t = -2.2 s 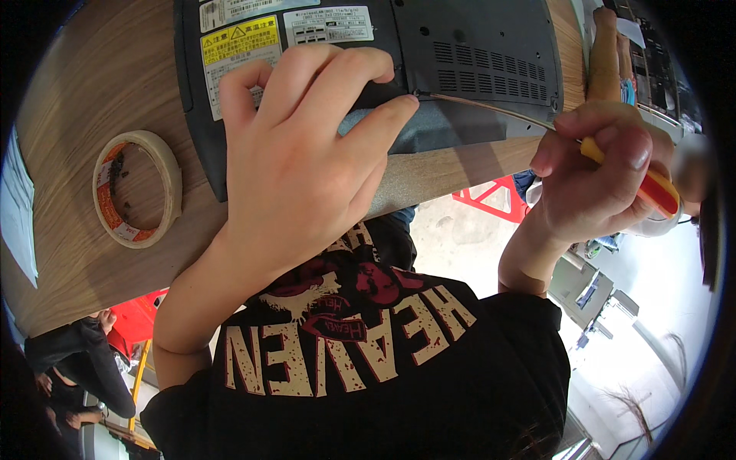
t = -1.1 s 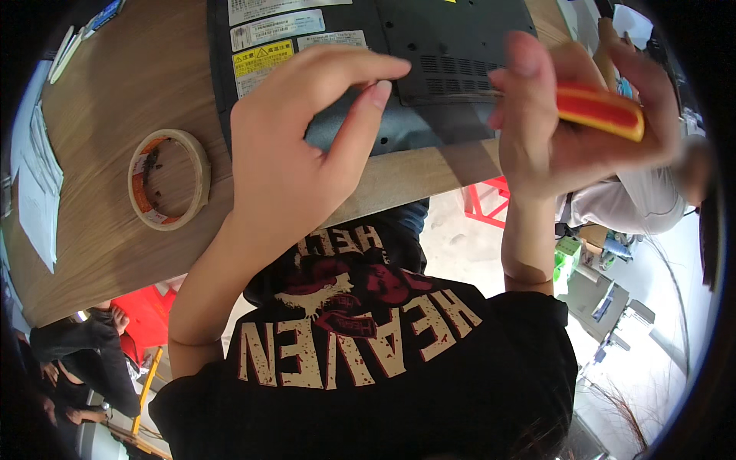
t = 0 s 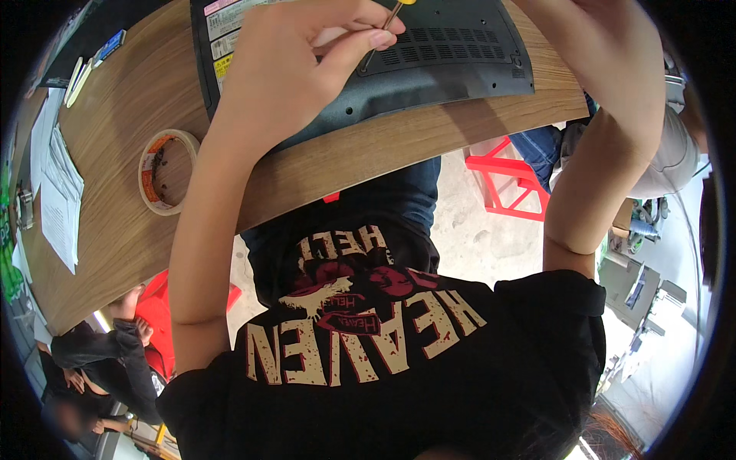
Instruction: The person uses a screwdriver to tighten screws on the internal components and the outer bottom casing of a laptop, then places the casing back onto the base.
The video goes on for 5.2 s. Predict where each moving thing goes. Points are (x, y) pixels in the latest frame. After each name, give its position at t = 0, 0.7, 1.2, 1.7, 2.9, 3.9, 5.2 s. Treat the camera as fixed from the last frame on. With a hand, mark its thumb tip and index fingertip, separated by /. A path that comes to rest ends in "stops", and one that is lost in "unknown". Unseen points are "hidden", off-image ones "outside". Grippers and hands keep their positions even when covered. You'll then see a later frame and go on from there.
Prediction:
yellow and red screwdriver: (401, 3) (406, 9) (401, 14) (395, 14) (371, 61) (393, 27) (578, 140)
left hand: (388, 38)/(393, 29) (391, 42)/(389, 39) (408, 33)/(410, 35) (394, 28)/(409, 40) outside (422, 3)/outside (183, 135)/(180, 121)
right hand: outside outside outside outside outside outside (628, 157)/(615, 133)

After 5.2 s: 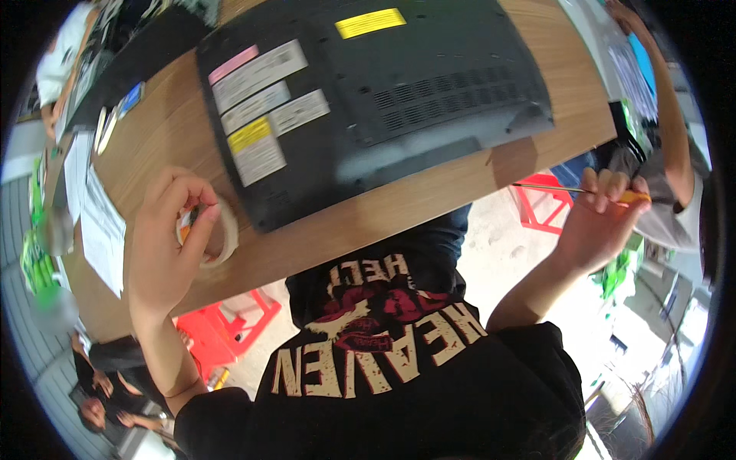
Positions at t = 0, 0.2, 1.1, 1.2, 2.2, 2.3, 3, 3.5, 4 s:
yellow and red screwdriver: (598, 193) (592, 202) (592, 184) (590, 182) (591, 181) (603, 184) (631, 92) (611, 73) (613, 79)
left hand: (216, 213)/(211, 203) (394, 117)/(401, 103) (521, 80)/(546, 69) (518, 82)/(549, 70) (519, 79)/(547, 67) (510, 69)/(540, 56) (331, 279)/(328, 268) (321, 278)/(318, 267) (319, 277)/(318, 264)
right hand: (648, 211)/(637, 187) (635, 214)/(625, 191) (610, 191)/(600, 175) (608, 189)/(597, 173) (610, 187)/(599, 171) (622, 193)/(614, 174) unknown

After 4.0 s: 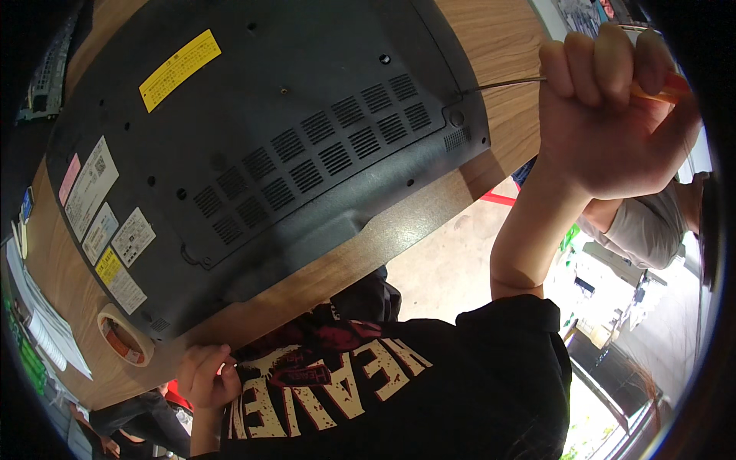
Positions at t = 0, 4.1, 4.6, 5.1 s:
yellow and red screwdriver: (598, 84) hidden (491, 96) hidden
left hand: (227, 361)/(223, 347) (525, 78)/(527, 58) (547, 83)/(547, 83) (550, 75)/(541, 88)

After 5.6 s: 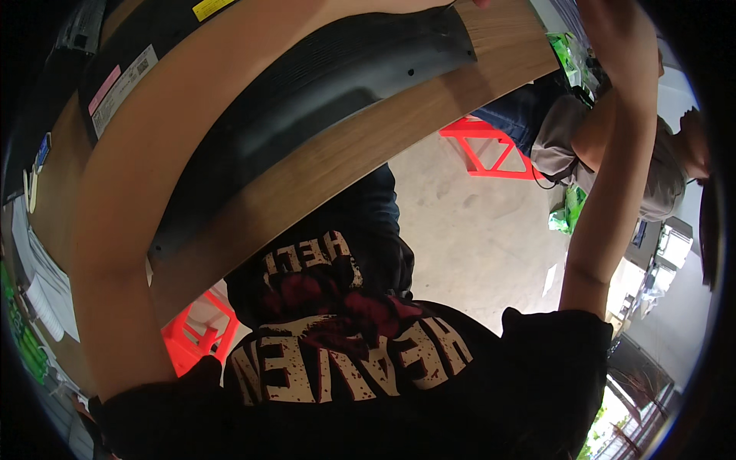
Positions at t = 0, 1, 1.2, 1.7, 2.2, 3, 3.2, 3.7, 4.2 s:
yellow and red screwdriver: hidden (600, 55) (604, 72) (596, 110) (582, 104) (569, 84) (571, 85) (492, 0) outside
left hand: outside (120, 296)/(113, 289) (126, 290)/(121, 285) (128, 289)/(123, 288) (128, 292)/(125, 290) (116, 277)/(113, 272) (115, 269)/(112, 268) (102, 258)/(95, 253) (85, 239)/(70, 237)
right hand: outside (652, 93)/(617, 48) (659, 111)/(628, 60) (649, 152)/(628, 103) (637, 143)/(615, 97) (630, 118)/(603, 77) (627, 114)/(600, 73) (580, 10)/outside unknown

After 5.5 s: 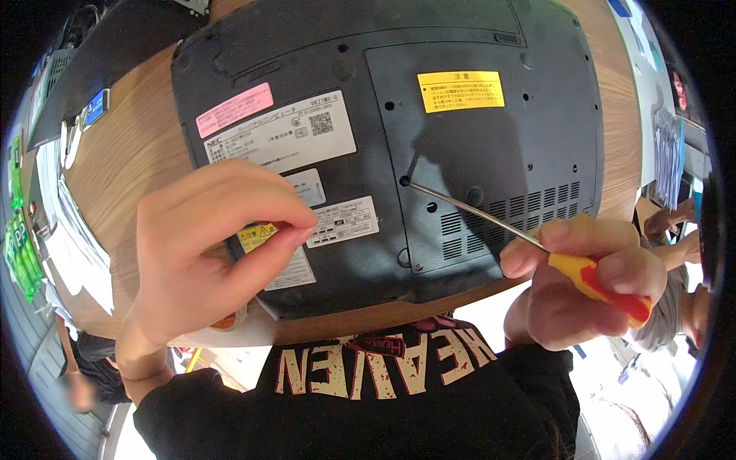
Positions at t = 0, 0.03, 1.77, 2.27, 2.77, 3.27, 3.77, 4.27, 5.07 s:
yellow and red screwdriver: (554, 260) (554, 262) (597, 250) (582, 269) (560, 269) (555, 266) (559, 276) (545, 278) (550, 240)
left hand: (286, 232)/(295, 220) (288, 232)/(297, 220) (382, 188)/(402, 165) (253, 209)/(264, 192) (150, 282)/(145, 270) (154, 281)/(150, 271) (137, 280)/(135, 266) (104, 298)/(105, 273) (108, 299)/(108, 270)
right hand: (612, 322)/(615, 257) (606, 326)/(612, 262) (630, 292)/(626, 253) (620, 309)/(622, 269) (602, 322)/(605, 284) (602, 327)/(596, 278) (612, 350)/(614, 284) (609, 382)/(618, 288) (619, 360)/(626, 252)

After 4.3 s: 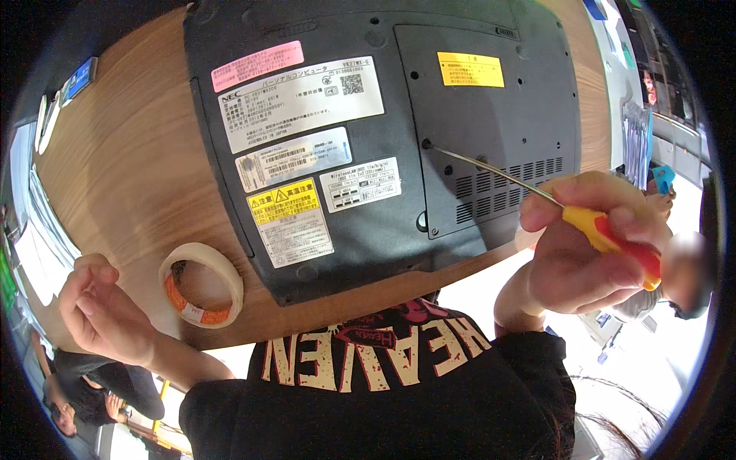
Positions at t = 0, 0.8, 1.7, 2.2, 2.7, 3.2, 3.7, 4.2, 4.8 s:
yellow and red screwdriver: (568, 213) (570, 179) (574, 182) (575, 182) (546, 185) (593, 193) (588, 185) (578, 181) (574, 187)
small dark screw: (427, 144) (430, 142) (432, 141) (434, 140) (423, 136) (431, 136) (439, 134) (436, 138) (435, 142)
right hand: (636, 289)/(627, 208) (641, 264)/(626, 181) (633, 271)/(619, 187) (630, 282)/(619, 193) (610, 301)/(604, 192) (660, 277)/(631, 186) (663, 273)/(636, 182) (634, 270)/(618, 182) (588, 258)/(604, 192)

